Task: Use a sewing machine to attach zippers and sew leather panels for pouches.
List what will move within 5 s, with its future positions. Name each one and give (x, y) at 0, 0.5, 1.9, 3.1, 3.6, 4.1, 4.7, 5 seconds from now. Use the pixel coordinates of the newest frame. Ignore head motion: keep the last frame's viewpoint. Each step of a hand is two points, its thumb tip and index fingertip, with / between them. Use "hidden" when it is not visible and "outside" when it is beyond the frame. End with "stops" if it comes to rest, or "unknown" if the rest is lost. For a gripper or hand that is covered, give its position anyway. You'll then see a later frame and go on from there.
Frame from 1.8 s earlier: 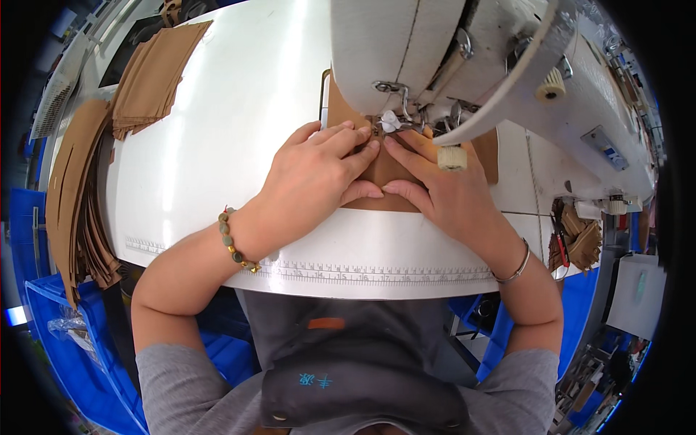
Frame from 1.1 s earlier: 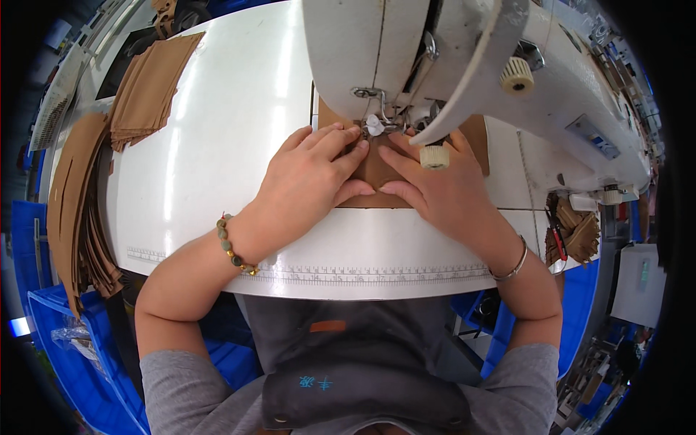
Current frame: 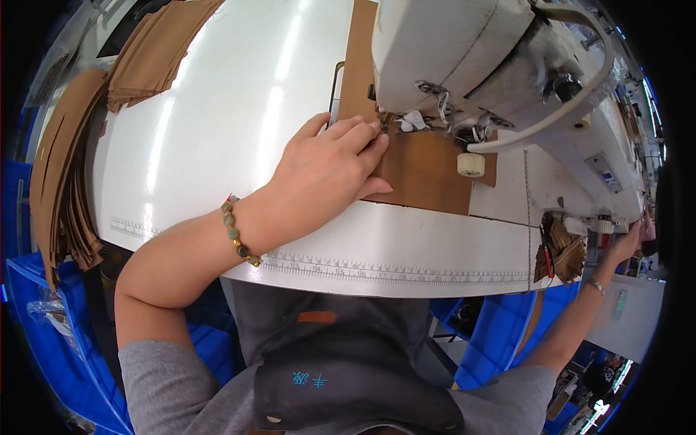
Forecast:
brown pouch panel with sewn zipper: (419, 154) (418, 153) (424, 194) (418, 195) (425, 192) stops
left hand: (379, 188)/(383, 138) (379, 187)/(382, 139) (380, 292)/(351, 256) (370, 213)/(375, 148) (371, 207)/(372, 147) stops
right hand: (638, 223)/(635, 214) (629, 226)/(626, 216) (394, 219)/(410, 186) (388, 216)/(397, 160) (387, 214)/(391, 150) (387, 212)/(390, 147) (473, 122)/(463, 112) (462, 133)/(460, 136)

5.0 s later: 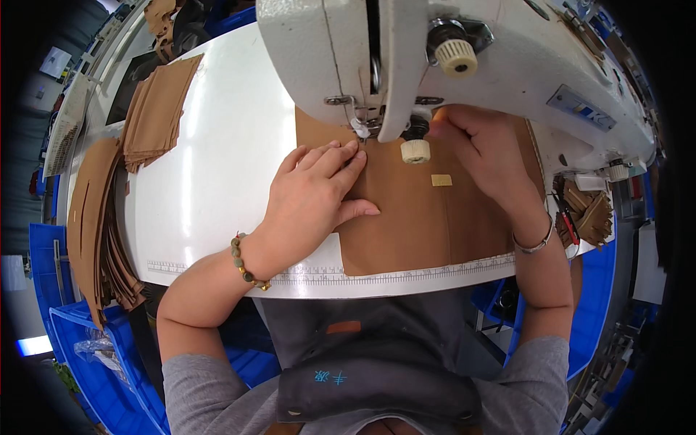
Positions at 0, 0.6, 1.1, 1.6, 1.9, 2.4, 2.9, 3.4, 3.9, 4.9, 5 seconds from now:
brown pouch panel with sewn zipper: (419, 187) (418, 179) (418, 173) (420, 169) (415, 183) (402, 262) (407, 254) (407, 252) (410, 253) (384, 259) (473, 230)
red-handled thread snips: (567, 221) (567, 221) (567, 221) (567, 221) (567, 221) (570, 219) (572, 217) (407, 207) (388, 169) (559, 200) (559, 200)
left hand: (370, 210)/(360, 154) (368, 202)/(359, 151) (355, 196)/(362, 153) (358, 205)/(361, 147) (346, 227)/(359, 173) (336, 321)/(339, 273) (344, 306)/(337, 263) (355, 306)/(350, 268) (358, 307)/(351, 271) (323, 305)/(307, 261) (310, 296)/(296, 256)
right hand: (434, 121)/(436, 123) (385, 248)/(380, 195) (235, 207)/(321, 77) (271, 254)/(251, 191) (295, 298)/(261, 216) (565, 196)/(566, 193) (580, 214)/(582, 217) (410, 214)/(422, 200) (397, 175)/(410, 168) (463, 261)/(483, 249) (576, 268)/(584, 259)

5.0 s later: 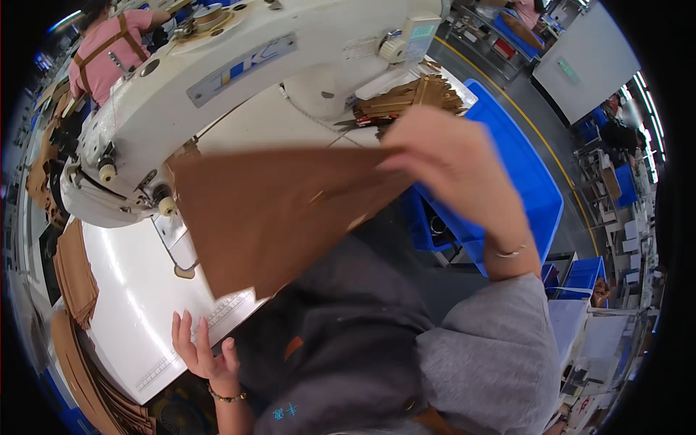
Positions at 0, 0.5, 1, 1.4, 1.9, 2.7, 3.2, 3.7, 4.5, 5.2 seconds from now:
brown pouch panel with sewn zipper: (285, 212) (517, 169) (475, 172) (475, 172) hidden hidden hidden hidden hidden hidden
brown zipper with gold teeth: hidden (408, 116) (410, 116) (417, 120) (388, 151) (276, 212) (266, 261) stops
left hand: (226, 338)/(198, 315) (217, 324)/(196, 304) (218, 322)/(198, 303) (226, 322)/(206, 304) (219, 314)/(196, 286) (204, 247)/(180, 225) (175, 248)/(170, 221) (187, 245)/(183, 213) (96, 261)/(93, 258) (84, 282)/(86, 283)
right hand: (393, 162)/(396, 148) (548, 163)/(550, 156) (445, 91)/(437, 82) (435, 85)/(425, 80) (387, 127)/(377, 118) (235, 208)/(212, 206) (240, 277)/(223, 272) (244, 268)/(236, 265) (235, 259)/(219, 256) (236, 259)/(221, 257)

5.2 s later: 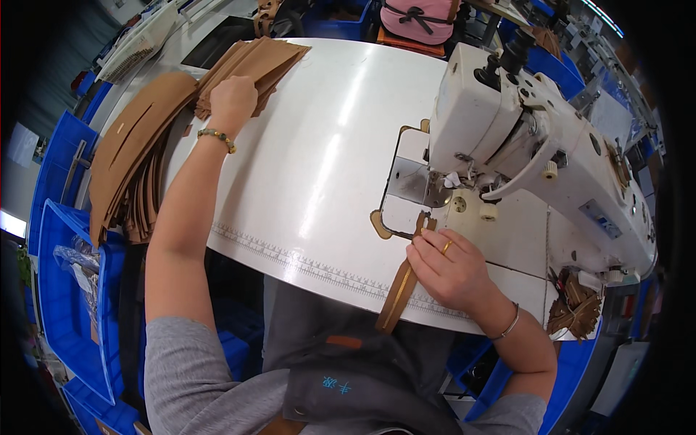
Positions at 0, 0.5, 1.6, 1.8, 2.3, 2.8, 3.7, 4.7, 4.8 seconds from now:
brown zipper with gold teeth: (406, 274) (414, 280) (430, 277) (429, 278) (433, 273) (420, 265) (426, 258) (428, 250) (428, 250)
small brown rectangular fabric piece: (259, 72) (302, 112) (416, 273) (416, 271) (419, 265) (418, 264) (427, 262) (432, 256) (432, 256)
left hand: (246, 89)/(244, 92) (266, 121)/(286, 117) (397, 190)/(416, 169) (396, 199)/(417, 181) (387, 179)/(406, 150) (380, 233)/(392, 215) (405, 239)/(423, 208) (413, 228)/(425, 193) (413, 229)/(423, 194)
right hand: (419, 263)/(415, 249) (422, 258)/(413, 240) (432, 256)/(424, 234) (433, 259)/(424, 237) (437, 245)/(429, 219) (432, 249)/(422, 217) (443, 235)/(438, 209) (449, 225)/(436, 199) (448, 223)/(435, 198)

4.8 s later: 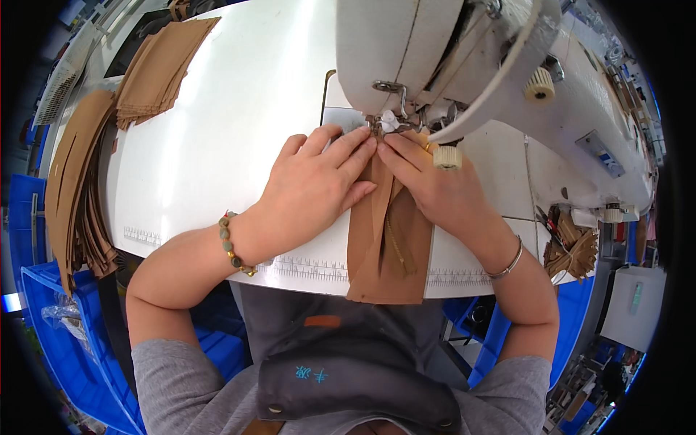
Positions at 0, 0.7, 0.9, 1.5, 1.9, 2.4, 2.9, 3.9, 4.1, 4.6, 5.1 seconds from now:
brown zipper with gold teeth: (388, 209) (398, 286) (396, 296) (380, 215) (379, 213) (378, 215) (375, 214) (372, 215) (374, 214) (374, 209) (384, 213)
left hand: (365, 188)/(369, 145) (331, 301)/(351, 281) (352, 250)/(363, 206) (357, 239)/(362, 177) (361, 241)/(367, 162) (358, 242)/(365, 166) (354, 242)/(362, 165) (350, 236)/(362, 166) (352, 231)/(361, 165) (358, 216)/(362, 156) (363, 219)/(371, 159)
right hand: (407, 173)/(385, 147) (385, 311)/(365, 288) (385, 314)/(369, 287) (396, 203)/(378, 177) (391, 202)/(375, 177) (390, 208)/(376, 184) (386, 196)/(380, 175) (383, 212)/(383, 176) (387, 222)/(384, 171) (387, 224)/(383, 168) (393, 226)/(392, 168)

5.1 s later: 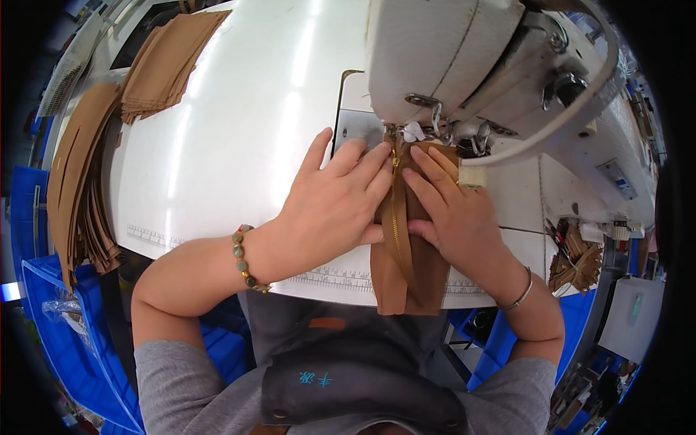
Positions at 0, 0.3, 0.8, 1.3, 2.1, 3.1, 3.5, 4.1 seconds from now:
large brown panel with slit: (72, 166) (72, 166) (72, 166) (72, 166) (72, 166) (72, 166) (69, 165) (59, 151)
left hand: (374, 226)/(386, 165) (379, 223)/(385, 163) (379, 233)/(402, 189) (361, 271)/(386, 235) (363, 282)/(387, 243) (113, 180)/(100, 164) (76, 182)/(75, 179) (62, 159)/(61, 157)
right hand: (404, 233)/(406, 174) (407, 228)/(407, 169) (410, 280)/(407, 256) (385, 311)/(380, 299) (381, 332)/(396, 325) (390, 257)/(394, 173) (392, 255)/(397, 171) (381, 256)/(394, 173)

